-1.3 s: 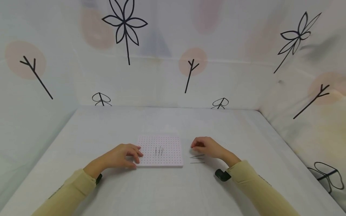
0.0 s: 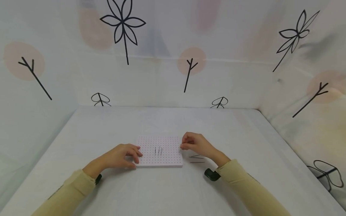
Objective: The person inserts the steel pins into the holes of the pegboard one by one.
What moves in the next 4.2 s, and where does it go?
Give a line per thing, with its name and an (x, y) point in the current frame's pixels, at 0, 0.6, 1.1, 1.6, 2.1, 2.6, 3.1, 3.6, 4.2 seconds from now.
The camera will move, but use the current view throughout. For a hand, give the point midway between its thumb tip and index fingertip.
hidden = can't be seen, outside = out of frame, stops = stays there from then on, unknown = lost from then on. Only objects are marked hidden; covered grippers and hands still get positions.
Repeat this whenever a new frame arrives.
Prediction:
thin steel pin: (182, 146) (174, 147) (169, 147) (165, 148) stops
right hand: (187, 146) (180, 146) (174, 147) (171, 148) (170, 149) (171, 149) (176, 150) (183, 151) (192, 153)

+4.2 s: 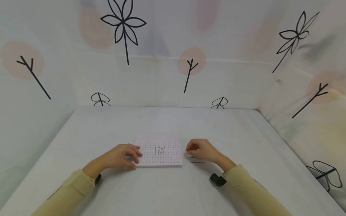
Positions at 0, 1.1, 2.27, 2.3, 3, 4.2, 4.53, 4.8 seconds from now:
thin steel pin: hidden (194, 156) (196, 154) (196, 154) (189, 147) (176, 148) (171, 149) (168, 150)
right hand: (192, 153) (200, 156) (200, 154) (200, 154) (193, 148) (180, 150) (176, 151) (173, 151)

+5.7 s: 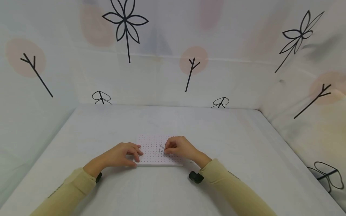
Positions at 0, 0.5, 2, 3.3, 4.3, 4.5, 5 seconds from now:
thin steel pin: hidden hidden hidden (194, 158) (189, 148) (187, 147) (180, 147)
right hand: (170, 152) (172, 153) (191, 155) (198, 159) (193, 151) (191, 149) (186, 147)

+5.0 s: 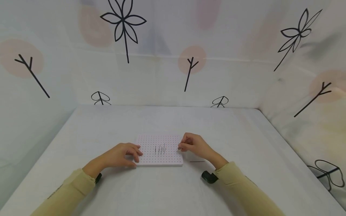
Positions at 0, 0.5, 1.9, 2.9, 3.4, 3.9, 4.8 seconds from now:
thin steel pin: (180, 147) (173, 147) (167, 148) stops
right hand: (186, 147) (179, 147) (172, 150) (188, 154) (194, 157) (198, 162) (198, 164)

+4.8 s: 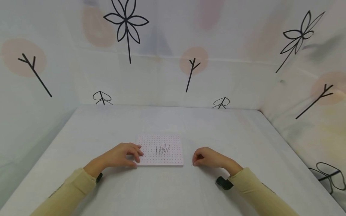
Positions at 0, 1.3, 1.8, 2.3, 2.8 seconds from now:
thin steel pin: (195, 162) (185, 152) (179, 151) (173, 150) hidden
right hand: (199, 165) (190, 152) (185, 151) (179, 151) unknown

